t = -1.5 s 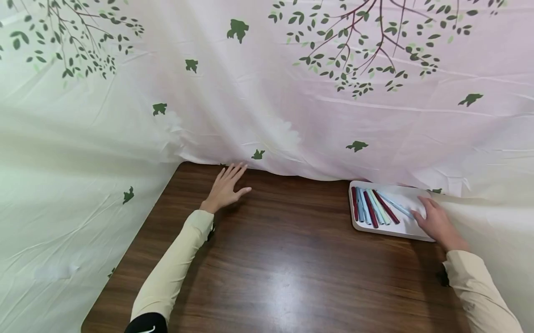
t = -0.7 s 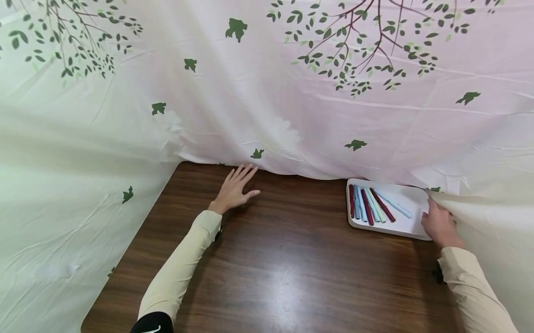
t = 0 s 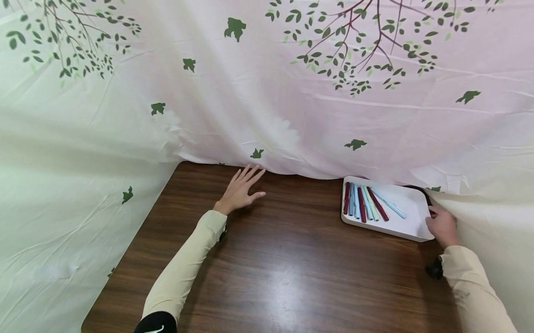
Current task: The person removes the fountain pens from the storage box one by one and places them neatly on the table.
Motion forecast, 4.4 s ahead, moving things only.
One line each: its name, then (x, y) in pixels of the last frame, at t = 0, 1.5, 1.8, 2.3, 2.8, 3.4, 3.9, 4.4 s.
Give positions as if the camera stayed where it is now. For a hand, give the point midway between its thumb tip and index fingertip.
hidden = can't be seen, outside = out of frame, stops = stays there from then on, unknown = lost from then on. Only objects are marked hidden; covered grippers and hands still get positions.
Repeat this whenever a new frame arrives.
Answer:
white plastic tray: (387, 209) (375, 209) (374, 209) (372, 209) (371, 208) (368, 208) (365, 207) (363, 207)
left hand: (267, 183) (284, 188) (286, 191) unknown
right hand: (438, 214) (423, 212) (421, 213) (420, 212) (417, 211) (414, 209) (411, 209) (410, 208)

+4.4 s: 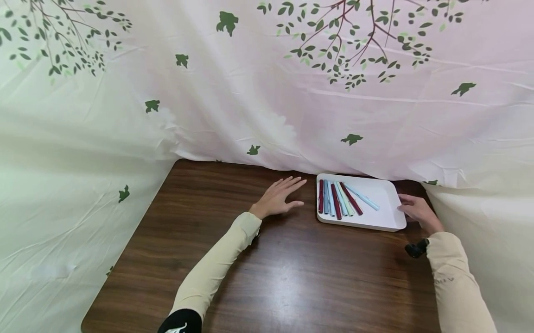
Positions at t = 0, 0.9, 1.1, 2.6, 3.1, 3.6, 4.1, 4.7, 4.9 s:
dark red fountain pen: (321, 196) (321, 196) (321, 196) (321, 196) (321, 196) (324, 185) (328, 184) (334, 184) (336, 184)
left hand: (308, 193) (318, 195) (319, 195) (329, 205) (329, 200) (334, 196) (332, 201) (333, 198) (330, 194)

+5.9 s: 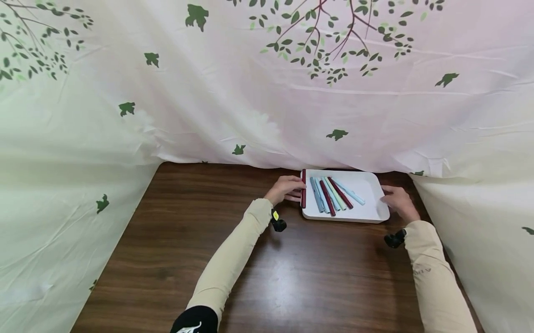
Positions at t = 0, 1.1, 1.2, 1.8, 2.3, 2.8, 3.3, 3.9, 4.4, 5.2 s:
white plastic tray: (345, 196) (341, 195) (341, 195) (340, 195) (340, 195) (338, 194) stops
dark red fountain pen: (304, 189) (279, 192) stops
left hand: (309, 184) (286, 187) (284, 186) (281, 187) (281, 188) (281, 188) (278, 186) (282, 171) (301, 168) (314, 179)
right hand: (390, 194) (386, 195) (386, 195) (385, 194) (384, 194) (383, 195) (380, 194) stops

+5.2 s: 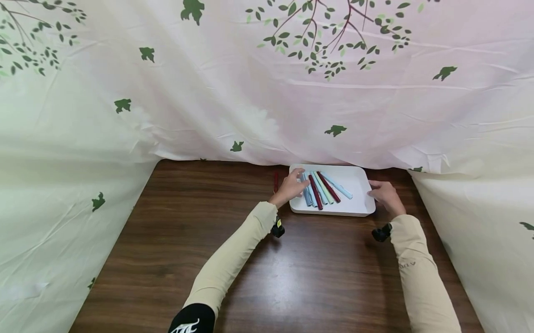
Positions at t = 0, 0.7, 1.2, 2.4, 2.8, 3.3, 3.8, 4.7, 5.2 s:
blue fountain pen: (306, 191) (305, 187) (305, 189) (305, 191) (304, 187) (301, 183) (287, 181) (270, 184) (267, 188)
left hand: (312, 175) (312, 195) (311, 195) (309, 193) (312, 188) (308, 182) (294, 181) (275, 184) (271, 187)

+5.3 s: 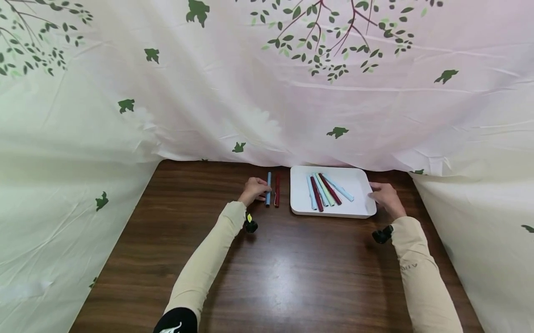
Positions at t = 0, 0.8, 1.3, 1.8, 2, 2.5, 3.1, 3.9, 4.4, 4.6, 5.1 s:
left hand: (273, 188) (272, 188) (272, 188) (273, 184) (275, 180) (292, 166) (315, 184) (311, 197) (310, 191) stops

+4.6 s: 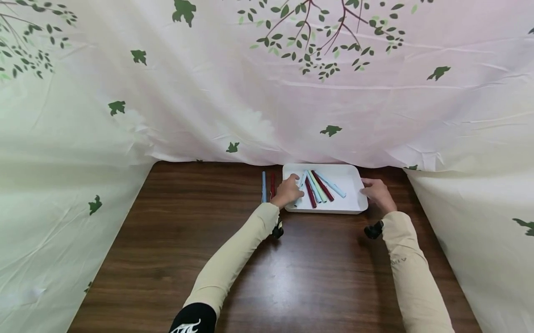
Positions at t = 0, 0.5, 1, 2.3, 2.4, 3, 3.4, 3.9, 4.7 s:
pale blue fountain pen: (300, 189) (302, 187) (300, 185) (274, 182) (271, 182) (259, 184) (256, 187) stops
left hand: (306, 187) (307, 188) (306, 186) (279, 182) (276, 182) (263, 184) (260, 187) stops

